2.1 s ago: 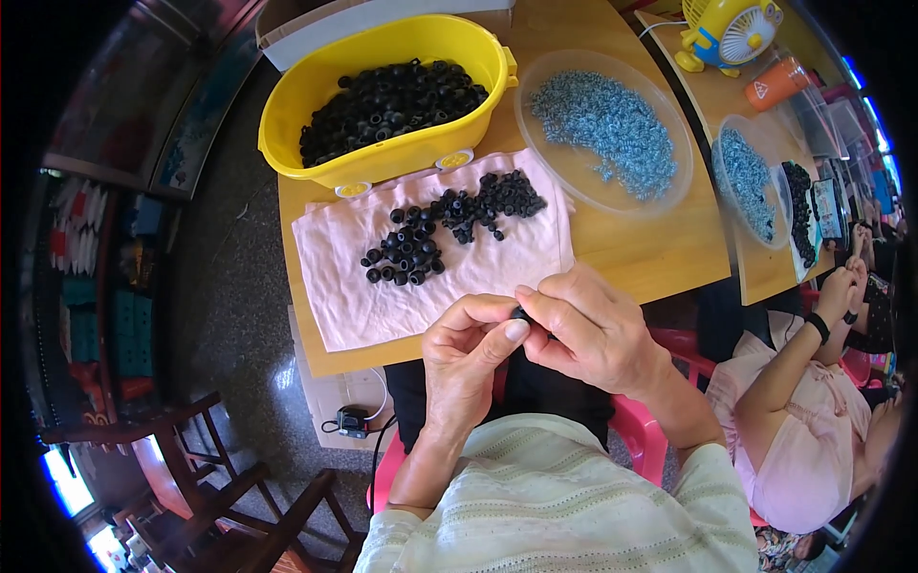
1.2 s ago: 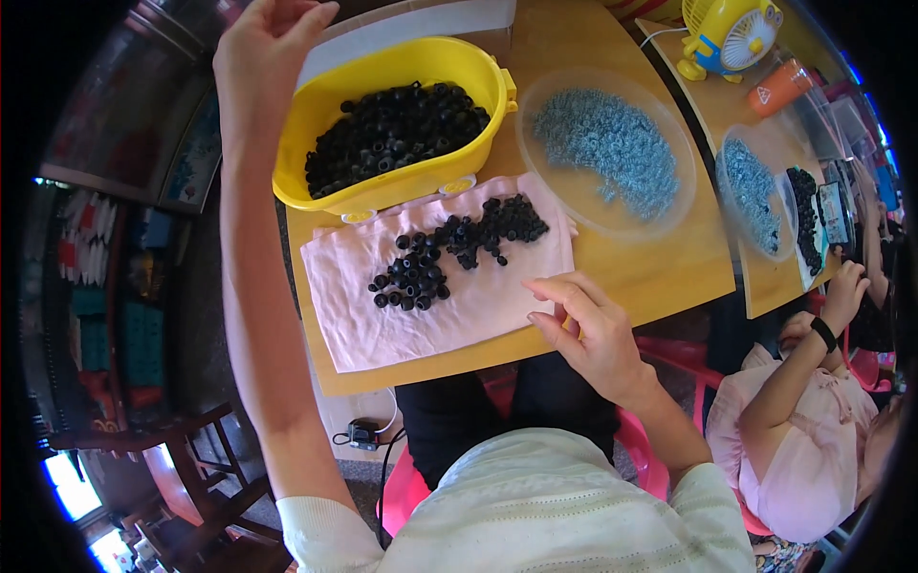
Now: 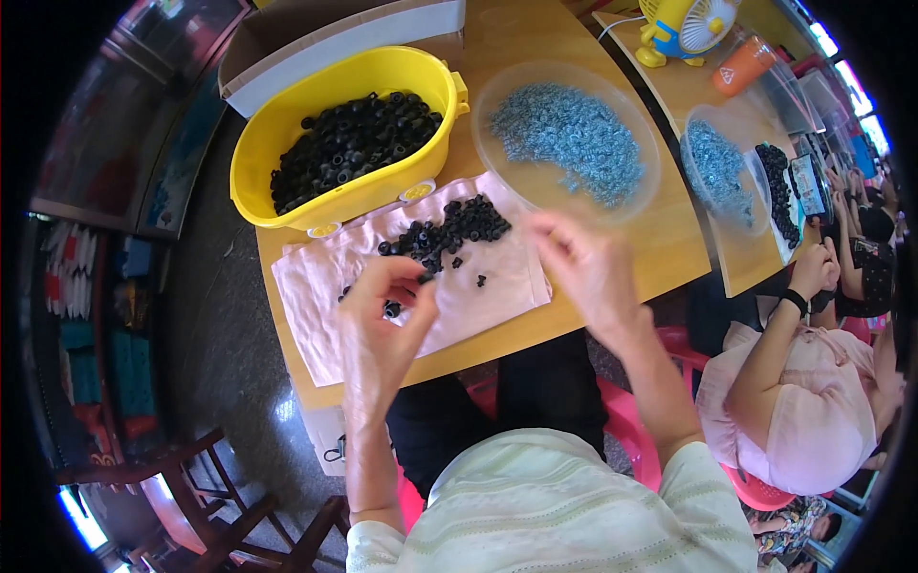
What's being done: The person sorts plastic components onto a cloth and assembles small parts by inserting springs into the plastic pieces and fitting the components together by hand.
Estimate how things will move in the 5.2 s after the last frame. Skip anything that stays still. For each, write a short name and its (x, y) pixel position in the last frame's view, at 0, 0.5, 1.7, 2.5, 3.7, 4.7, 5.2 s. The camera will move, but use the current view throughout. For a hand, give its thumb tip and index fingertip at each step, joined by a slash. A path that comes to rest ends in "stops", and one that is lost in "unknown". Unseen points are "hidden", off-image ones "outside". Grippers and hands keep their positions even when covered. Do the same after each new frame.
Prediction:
black plastic cap: (425, 278) (501, 304) (478, 360) (468, 351) (447, 336) (474, 365) (487, 365)
left hand: (429, 288)/(417, 273) (505, 315)/(497, 300) (470, 373)/(466, 351) (466, 362)/(456, 342) (442, 345)/(437, 328) (465, 374)/(466, 355) (474, 370)/(472, 361)
right hand: (531, 245)/(533, 233) (560, 181)/(565, 173) (503, 364)/(496, 348) (510, 363)/(486, 347) (494, 291)/(493, 277) (494, 380)/(475, 356) (500, 367)/(481, 348)

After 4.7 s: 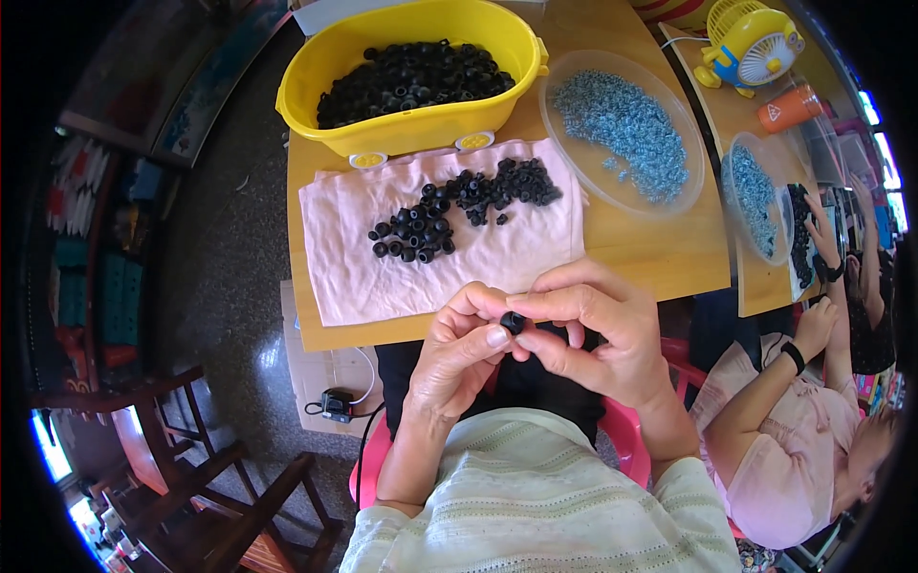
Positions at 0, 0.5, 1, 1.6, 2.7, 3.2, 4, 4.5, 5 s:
black plastic cap: (512, 322) (528, 323) (527, 318) (530, 317) hidden hidden hidden hidden hidden
left hand: (500, 331)/(502, 312) (511, 328)/(511, 318) (512, 327)/(506, 314) (516, 327)/(508, 317) (533, 319)/(534, 300) outside (472, 206)/(473, 182) (484, 225)/(487, 210) (393, 244)/(386, 225)
right hand: (530, 341)/(520, 310) (538, 329)/(534, 300) (538, 338)/(535, 297) (554, 314)/(550, 291) (545, 323)/(551, 302) (567, 247)/(569, 204) (541, 225)/(528, 192) (549, 242)/(536, 213) (529, 250)/(519, 229)

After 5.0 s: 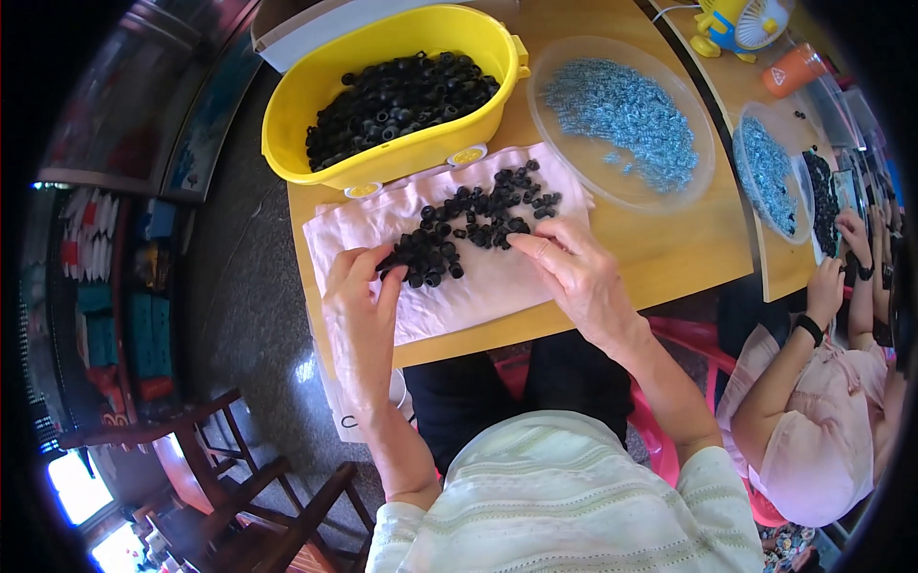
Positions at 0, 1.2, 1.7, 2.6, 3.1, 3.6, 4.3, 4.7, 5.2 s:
black plastic cap: hidden (478, 287) (487, 282) (489, 298) (500, 316) (493, 331) (499, 335) (510, 338) (497, 324)
small metal spring: hidden hidden hidden (621, 175) (566, 300) (531, 333) (525, 332) (519, 338) hidden
left hand: (400, 270)/(390, 251) (485, 300)/(472, 281) (493, 293)/(483, 275) (494, 310)/(478, 287) (494, 332)/(488, 300) (480, 340)/(486, 315) (500, 345)/(482, 311) (506, 347)/(495, 319) (497, 336)/(487, 311)
right hand: (537, 260)/(523, 241) (628, 167)/(630, 155) (628, 150)/(628, 139) (633, 179)/(625, 166) (579, 305)/(574, 290) (543, 342)/(539, 323) (540, 339)/(536, 320) (536, 344)/(531, 326) (535, 348)/(508, 310)

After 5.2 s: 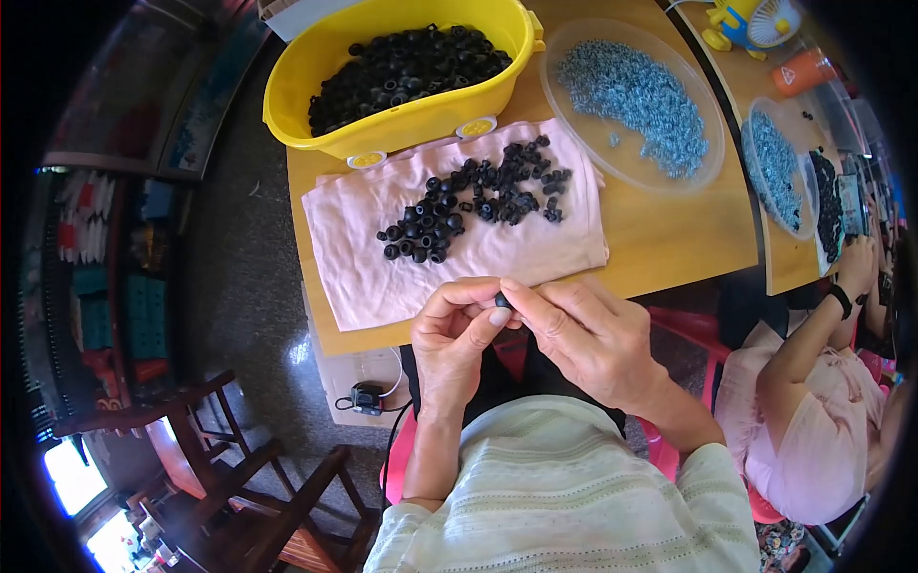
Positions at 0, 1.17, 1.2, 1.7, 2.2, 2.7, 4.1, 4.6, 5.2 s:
black plastic cap: (503, 299) (496, 293) (495, 292) (495, 291) (495, 294) (515, 305) (545, 234) hidden hidden
small black plastic plug: hidden (552, 239) (547, 241) (542, 241) (542, 264) (540, 295) hidden hidden hidden
left hand: (503, 313)/(493, 286) (494, 303)/(488, 285) (493, 303)/(487, 285) (494, 301)/(486, 280) (490, 303)/(483, 281) (506, 319)/(505, 298) (540, 253)/(529, 225) outside (450, 233)/(445, 219)
right hand: (542, 327)/(517, 283) (565, 244)/(565, 233) (563, 246)/(563, 235) (558, 249)/(551, 233) (566, 264)/(560, 253) (554, 299)/(547, 286) (569, 284)/(571, 232) (547, 244)/(546, 225) (496, 218)/(493, 200)

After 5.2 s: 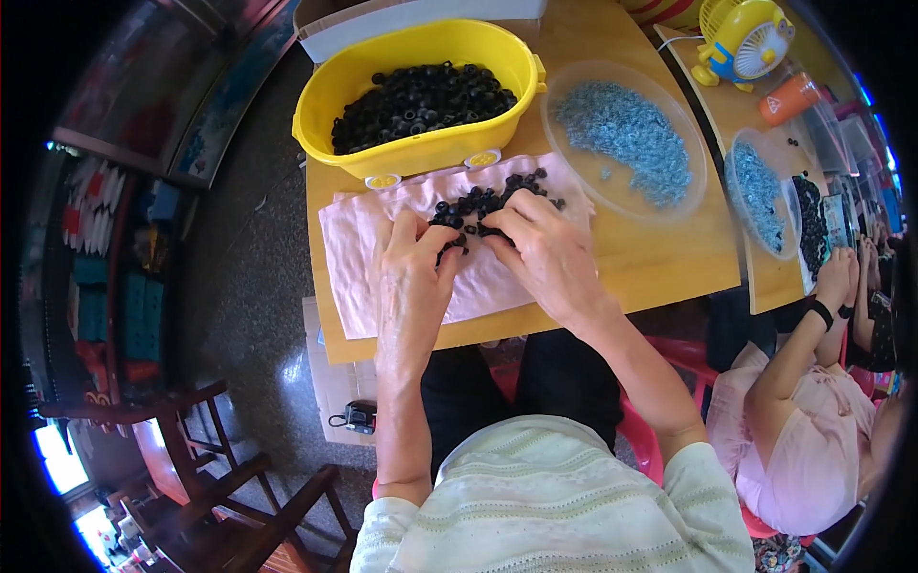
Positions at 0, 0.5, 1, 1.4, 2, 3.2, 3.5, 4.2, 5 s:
black plastic cap: hidden hidden (500, 270) (527, 290) (538, 292) (550, 310) (555, 307) (540, 330) (507, 316)
small metal spring: hidden hidden hidden hidden (614, 164) (603, 272) (565, 306) hidden hidden
small black plastic plug: hidden hidden hidden (531, 253) (531, 253) (531, 253) (531, 253) (531, 253) (535, 286)
left hand: (455, 252)/(450, 240) (461, 244)/(453, 227) (488, 282)/(491, 254) (525, 305)/(518, 283) (534, 302)/(536, 271) (546, 323)/(540, 297) (555, 322)/(546, 292) (538, 345)/(538, 318) (502, 326)/(501, 306)
right hand: (497, 241)/(495, 224) (508, 237)/(507, 225) (533, 280)/(539, 274) (619, 209)/(618, 197) (622, 171)/(623, 161) (613, 279)/(610, 259) (574, 315)/(575, 296) (553, 349)/(550, 324) (534, 283)/(531, 269)

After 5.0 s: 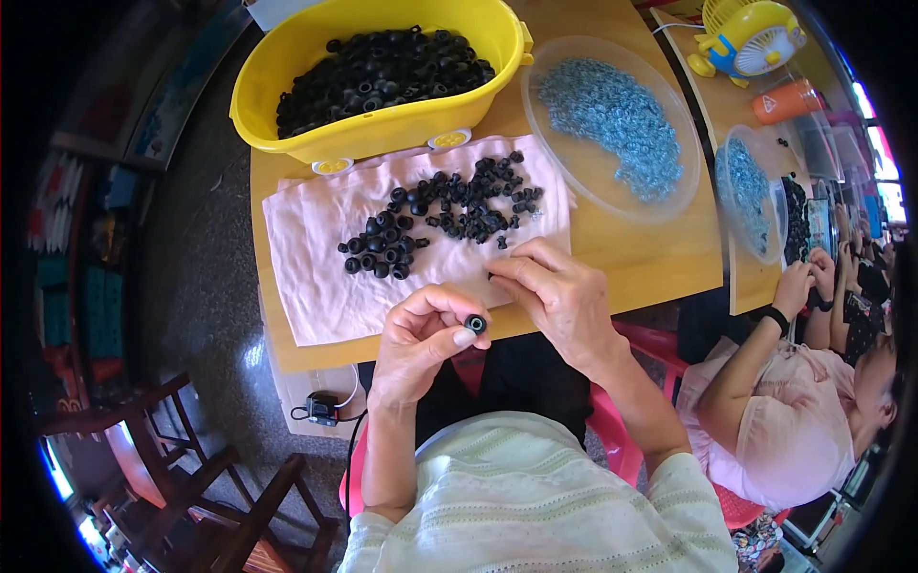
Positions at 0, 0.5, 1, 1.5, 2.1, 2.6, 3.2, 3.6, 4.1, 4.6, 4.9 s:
black plastic cap: (475, 324) (491, 328) (501, 332) (512, 347) hidden hidden hidden hidden hidden hidden hidden
small black plastic plug: (509, 298) (511, 325) (513, 332) hidden hidden hidden hidden hidden hidden hidden hidden
black plastic cap: hidden hidden hidden hidden hidden hidden hidden hidden (451, 287) (476, 308) (487, 310)
small metal spring: hidden hidden hidden hidden hidden hidden hidden hidden (534, 220) (511, 319) (511, 317)
left hand: (469, 335)/(467, 312) (488, 345)/(481, 316) (492, 352)/(490, 327) (501, 357)/(498, 338) outside (333, 126)/(330, 101) (414, 236)/(397, 216) (412, 234)/(401, 216) (439, 304)/(434, 276) (455, 314)/(468, 289) (470, 325)/(475, 296)
right hand: (505, 282)/(502, 267) (527, 328)/(522, 313) (520, 342)/(523, 322) (525, 353)/(521, 333) (533, 552)/(496, 559) outside (623, 556)/(662, 499) (552, 222)/(559, 213) (545, 233)/(549, 217) (525, 329)/(530, 312) (522, 330)/(527, 315)

